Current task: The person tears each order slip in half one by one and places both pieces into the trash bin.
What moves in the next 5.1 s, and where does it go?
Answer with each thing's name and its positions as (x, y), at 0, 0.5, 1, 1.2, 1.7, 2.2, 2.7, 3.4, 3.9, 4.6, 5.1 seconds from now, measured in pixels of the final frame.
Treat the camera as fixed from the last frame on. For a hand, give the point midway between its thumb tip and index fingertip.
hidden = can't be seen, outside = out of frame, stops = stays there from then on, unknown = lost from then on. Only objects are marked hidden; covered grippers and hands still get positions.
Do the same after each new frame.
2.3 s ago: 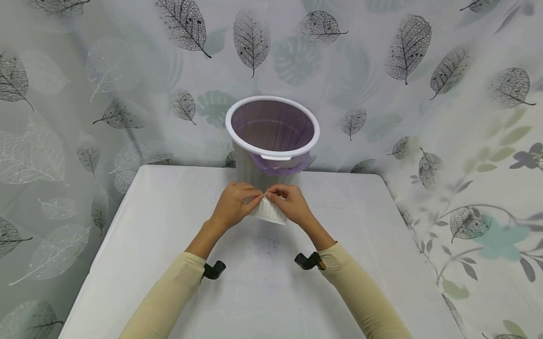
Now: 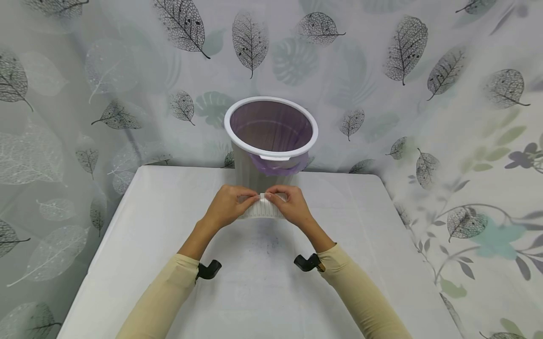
white paper order slip: (263, 207) (263, 206) (265, 205) (266, 205) (268, 204) (271, 204) (273, 205) (274, 204) (276, 203) (277, 202) (281, 198)
left hand: (261, 199) (260, 198) (260, 196) (261, 197) (260, 197) (261, 196) (261, 197) (260, 197) (261, 197) (260, 195) (253, 187)
right hand: (269, 195) (267, 194) (269, 193) (270, 193) (271, 193) (272, 193) (275, 192) (277, 194) (279, 193) (280, 191) (283, 187)

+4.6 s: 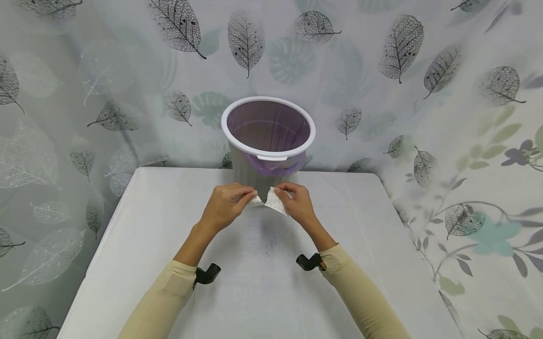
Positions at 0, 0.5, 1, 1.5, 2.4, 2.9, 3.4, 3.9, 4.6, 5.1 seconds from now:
white paper order slip: (274, 202) (278, 198) (286, 184) (289, 153) (284, 128) (279, 129) (281, 132) (280, 136) hidden hidden
white paper slip half: hidden (246, 202) (244, 183) (249, 155) (254, 128) (258, 129) (258, 134) (260, 135) hidden hidden
left hand: (258, 195) (251, 188) (248, 166) (255, 137) (260, 110) (260, 113) (260, 121) (261, 125) (258, 125) (256, 126)
right hand: (277, 191) (281, 186) (289, 171) (294, 139) (286, 112) (280, 115) (282, 120) (282, 125) (280, 124) (285, 123)

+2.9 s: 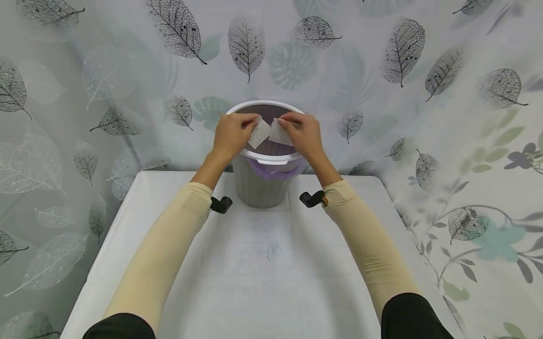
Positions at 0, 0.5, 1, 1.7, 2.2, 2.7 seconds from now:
left hand: (261, 117) (260, 125) (261, 129) (259, 129) (256, 130) (242, 130)
right hand: (281, 119) (282, 124) (282, 129) (281, 128) (286, 127) (297, 132)

